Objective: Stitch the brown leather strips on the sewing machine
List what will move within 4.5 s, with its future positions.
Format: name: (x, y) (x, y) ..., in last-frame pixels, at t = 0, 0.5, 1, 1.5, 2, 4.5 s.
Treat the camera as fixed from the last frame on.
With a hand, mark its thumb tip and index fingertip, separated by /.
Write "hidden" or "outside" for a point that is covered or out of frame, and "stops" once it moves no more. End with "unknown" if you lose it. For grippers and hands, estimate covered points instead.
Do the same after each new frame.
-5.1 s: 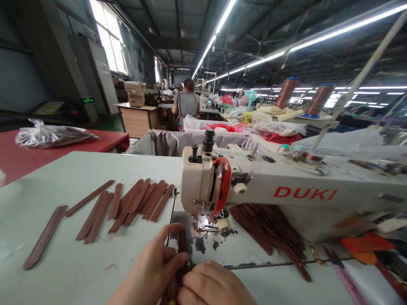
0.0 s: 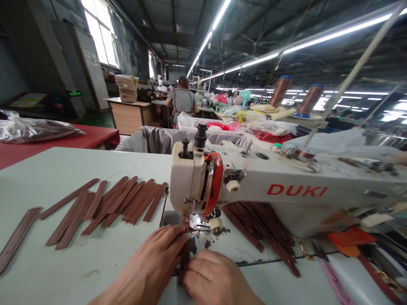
brown leather strip: (185, 250) (186, 249) (183, 227) (184, 221) hidden (159, 193)
brown leather strip: hidden hidden hidden (231, 215) hidden (181, 254)
left hand: (175, 250)/(190, 241) (177, 251)/(195, 235) (177, 250)/(195, 232) (176, 251)/(194, 233) (166, 212)/(182, 213) (175, 244)/(177, 238)
right hand: (189, 276)/(186, 286) (195, 270)/(193, 268) (243, 220)/(236, 223) (240, 212)/(236, 217) unknown

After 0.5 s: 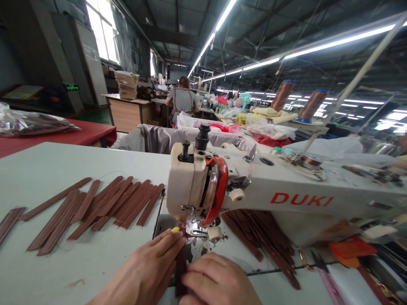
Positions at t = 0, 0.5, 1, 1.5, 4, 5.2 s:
brown leather strip: (181, 261) (178, 235) (178, 229) hidden (153, 197) (153, 197)
brown leather strip: hidden hidden (228, 220) hidden (175, 265) (181, 254)
left hand: (171, 260)/(190, 242) (171, 258)/(191, 239) (169, 260)/(190, 240) (161, 216)/(178, 217) (169, 251)/(171, 244) (172, 259)/(190, 239)
right hand: (190, 282)/(187, 279) (241, 226)/(234, 229) (238, 217)/(234, 222) unknown

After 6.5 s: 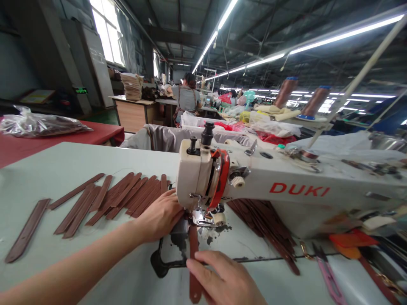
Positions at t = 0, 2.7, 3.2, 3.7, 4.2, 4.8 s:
brown leather strip: (194, 263) hidden (188, 241) (190, 242) (187, 230) (189, 221)
right hand: (202, 277)/(191, 270) (236, 268)/(217, 262) (189, 268)/(185, 277) (184, 271)/(183, 272) (257, 198)/(252, 193) (268, 225)/(253, 210)

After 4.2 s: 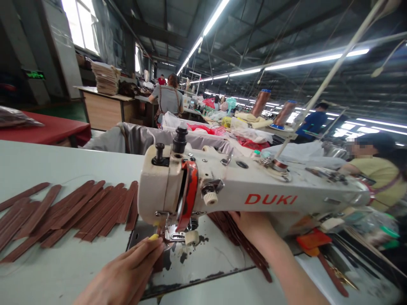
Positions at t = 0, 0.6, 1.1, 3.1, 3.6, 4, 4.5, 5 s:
brown leather strip: (159, 250) (156, 240) hidden (125, 211) stops
brown leather strip: hidden (235, 226) (165, 280) (164, 236) (158, 245) (154, 253) (160, 263) (157, 268)
left hand: (150, 268)/(167, 244) (147, 270)/(169, 249) (137, 227)/(151, 232) (139, 259)/(164, 244) unknown
right hand: (236, 206)/(231, 201) (246, 237)/(231, 221) outside/(154, 303) unknown

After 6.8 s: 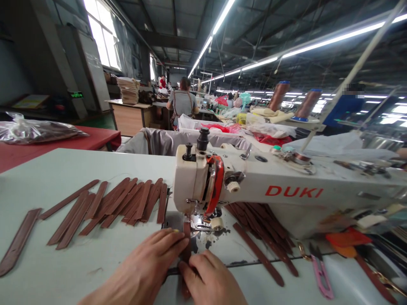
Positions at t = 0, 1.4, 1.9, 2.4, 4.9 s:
brown leather strip: (186, 257) (186, 231) (182, 242) (179, 254) hidden
brown leather strip: (258, 253) (258, 253) (258, 253) (258, 253) (189, 263)
left hand: (165, 254)/(188, 237) (170, 261)/(194, 240) (181, 205)/(181, 205) (172, 249)/(181, 234) (178, 209)/(182, 218)

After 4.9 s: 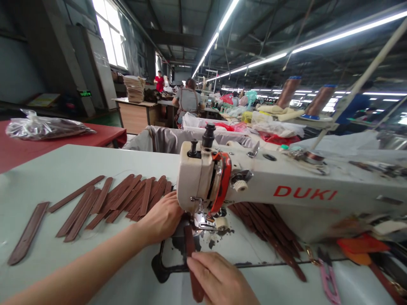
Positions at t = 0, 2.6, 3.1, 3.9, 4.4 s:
brown leather strip: (193, 261) hidden hidden (190, 244) (191, 235)

